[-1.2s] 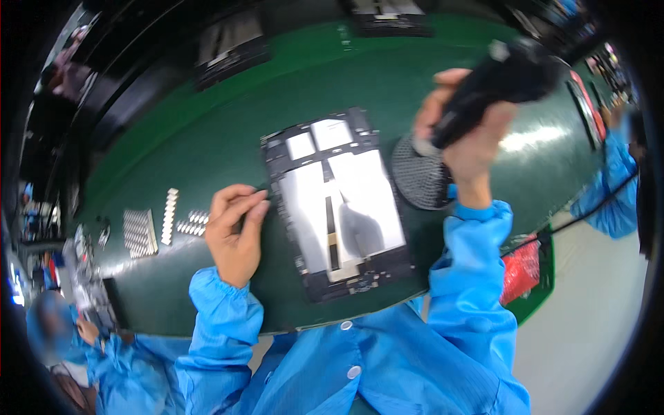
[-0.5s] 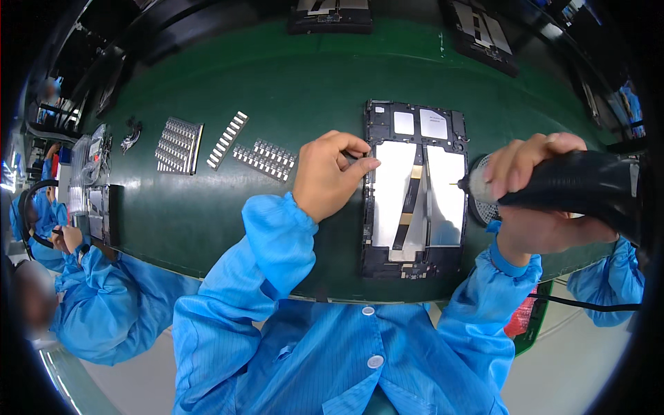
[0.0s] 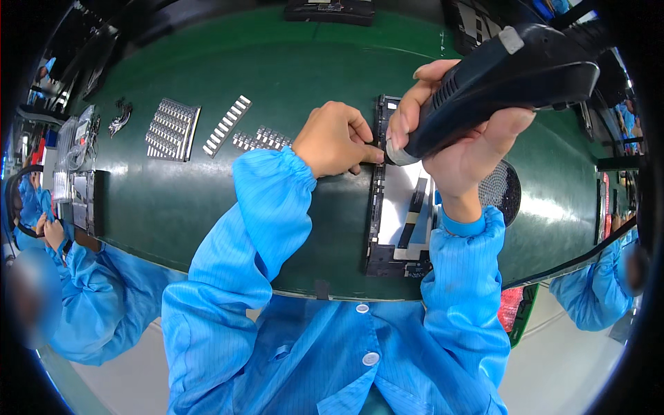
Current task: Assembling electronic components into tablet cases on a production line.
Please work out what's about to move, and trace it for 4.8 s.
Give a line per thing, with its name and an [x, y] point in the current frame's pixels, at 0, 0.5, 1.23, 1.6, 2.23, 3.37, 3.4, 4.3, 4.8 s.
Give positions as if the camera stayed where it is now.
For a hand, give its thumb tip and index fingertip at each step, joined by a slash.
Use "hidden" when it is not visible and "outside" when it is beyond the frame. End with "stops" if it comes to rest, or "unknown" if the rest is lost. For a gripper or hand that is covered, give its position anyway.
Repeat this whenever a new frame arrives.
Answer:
black electric screwdriver: [488, 88] [477, 88] [473, 109] [467, 112] [570, 170] [507, 88] [499, 82] [487, 108] [558, 163]
open tablet case: [407, 192] [407, 192] [407, 192] [407, 192] [407, 192] [407, 192] [407, 192] [407, 192] [428, 184]
double-row strip of metal clips: [261, 140] [261, 140] [261, 140] [261, 140] [288, 163] [296, 159] stops
left hand: [379, 155]/[368, 149] [379, 155]/[373, 155] [380, 156]/[373, 157] [383, 157]/[373, 155] [272, 161]/[270, 139] [367, 195]/[366, 190] [368, 194]/[369, 188] [372, 189]/[381, 176] [375, 238]/[387, 210]
right hand: [543, 128]/[410, 71] [530, 127]/[404, 75] [552, 163]/[415, 83] [547, 162]/[419, 78] [592, 194]/[552, 139] [572, 138]/[445, 58] [561, 126]/[433, 57] [553, 175]/[428, 79] [594, 203]/[529, 112]

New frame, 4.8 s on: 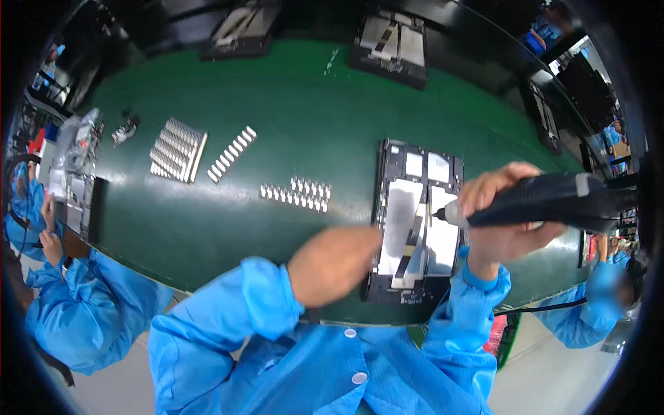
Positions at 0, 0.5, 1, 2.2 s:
black electric screwdriver: [534, 202] [520, 226] [474, 202] [561, 210]
open tablet case: [417, 221] [433, 169] [454, 68] [513, 101]
open tablet case: [392, 47] [392, 47] [392, 47] [387, 195]
left hand: [368, 269]/[380, 245] [363, 202]/[386, 179] [429, 98]/[431, 85] [363, 272]/[386, 245]
right hand: [568, 234]/[510, 160] [536, 242]/[458, 204] [490, 234]/[443, 216] [577, 227]/[543, 185]

